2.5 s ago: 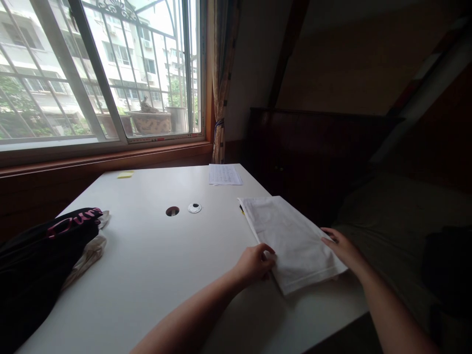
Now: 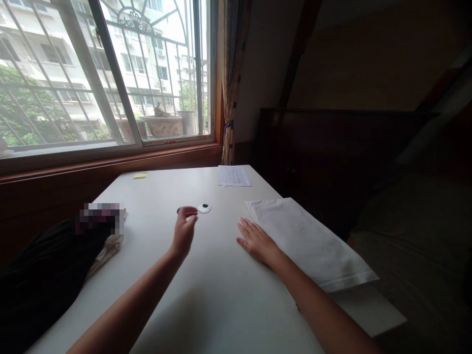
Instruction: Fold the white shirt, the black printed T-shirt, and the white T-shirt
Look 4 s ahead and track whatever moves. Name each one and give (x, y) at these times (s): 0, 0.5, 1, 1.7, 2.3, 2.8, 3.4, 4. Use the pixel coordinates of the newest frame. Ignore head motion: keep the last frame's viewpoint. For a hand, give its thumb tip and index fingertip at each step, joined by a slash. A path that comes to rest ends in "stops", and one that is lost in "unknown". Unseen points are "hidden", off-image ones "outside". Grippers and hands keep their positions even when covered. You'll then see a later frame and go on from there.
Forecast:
black T-shirt with pink print: (50, 267) (50, 267) (38, 276) outside outside outside outside outside
right hand: (237, 239)/(238, 224) (215, 265)/(213, 242) (195, 282)/(190, 258) (208, 266)/(199, 250) (209, 263)/(201, 249) (209, 264)/(201, 251) (208, 265)/(199, 254) (207, 262)/(199, 254)

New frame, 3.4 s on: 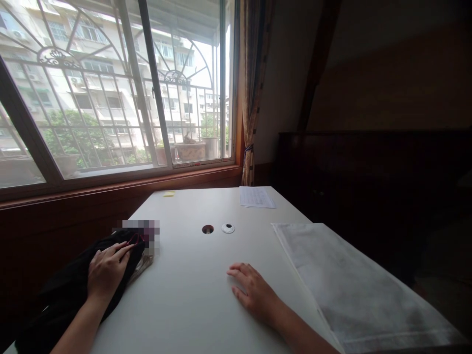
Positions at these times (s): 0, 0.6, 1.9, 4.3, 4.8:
black T-shirt with pink print: (81, 282) (76, 281) (128, 293) (236, 298) (200, 315)
left hand: (128, 252)/(132, 245) (127, 251)/(129, 245) (212, 275)/(222, 275) (163, 289)/(171, 283) (133, 280)/(139, 269)
right hand: (236, 288)/(227, 275) (235, 286)/(226, 276) (230, 296)/(231, 257) (293, 259)/(285, 259) (238, 306)/(229, 312)

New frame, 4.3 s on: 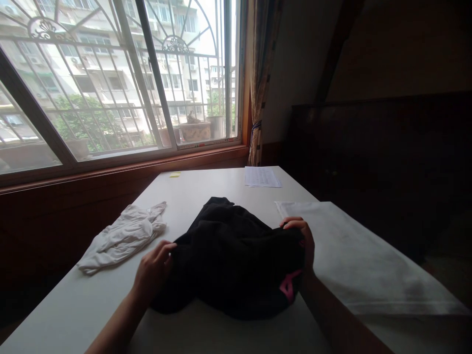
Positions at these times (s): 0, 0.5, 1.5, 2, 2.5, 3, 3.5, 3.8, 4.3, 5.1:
black T-shirt with pink print: (225, 261) (191, 274) (198, 263) (190, 262) (192, 267) (196, 266) (196, 276) (196, 271) (196, 271) (190, 272)
left hand: (168, 255)/(174, 250) (141, 247)/(146, 238) (119, 242)/(121, 242) unknown
right hand: (291, 232)/(283, 231) (234, 270)/(226, 275) (267, 236)/(265, 239) (278, 237)/(277, 238) (249, 263)/(236, 253) (262, 251)/(260, 252) (243, 266)/(258, 287) (240, 283)/(238, 268) (260, 241)/(259, 240) (245, 257)/(245, 250)

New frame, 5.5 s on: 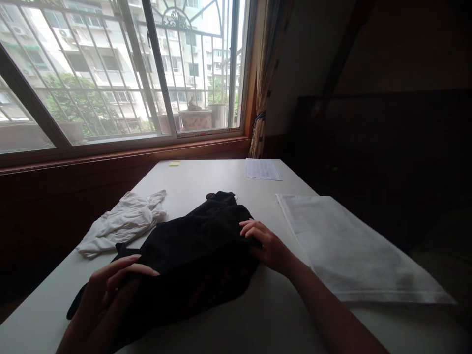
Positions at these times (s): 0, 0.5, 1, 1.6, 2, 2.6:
black T-shirt with pink print: (192, 264) (204, 257) (200, 262) (210, 285) (219, 284) (216, 256)
left hand: (135, 279)/(136, 261) (152, 293)/(163, 260) (159, 261)/(169, 245) (132, 253)/(138, 246) (133, 277)/(132, 281) (137, 179)/(140, 182)
right hand: (248, 246)/(247, 245) (282, 225)/(280, 220) (249, 244)/(239, 239) (304, 244)/(300, 245) (315, 265)/(314, 262) (295, 177)/(295, 182)

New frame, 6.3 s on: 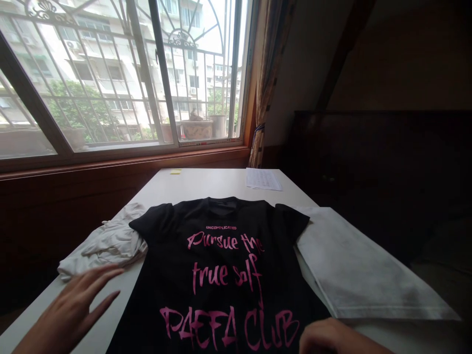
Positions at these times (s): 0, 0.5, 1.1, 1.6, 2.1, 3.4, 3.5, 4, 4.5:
crumpled white T-shirt: (105, 247) (118, 222) (134, 203) stops
left hand: (118, 298)/(123, 277) (126, 229)/(130, 220) (151, 207)/(150, 203) (144, 216)/(145, 214) unknown

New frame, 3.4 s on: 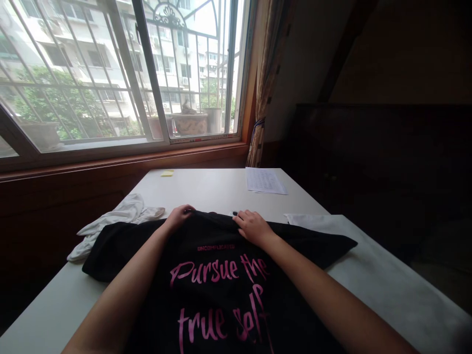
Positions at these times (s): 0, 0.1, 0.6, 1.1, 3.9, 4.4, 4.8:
black T-shirt with pink print: (220, 295) (220, 294) (222, 291) (221, 291) (217, 315) (217, 307) (215, 303)
left hand: (193, 213)/(195, 211) (193, 211)/(194, 210) (194, 208)/(193, 207) (199, 219)/(199, 208) outside (190, 235)/(206, 230) (192, 218)/(202, 215)
right hand: (241, 226)/(235, 220) (240, 216)/(235, 215) (242, 209)/(236, 209) (235, 220)/(230, 212) (317, 320)/(313, 323) (246, 236)/(237, 236) (235, 227)/(228, 225)

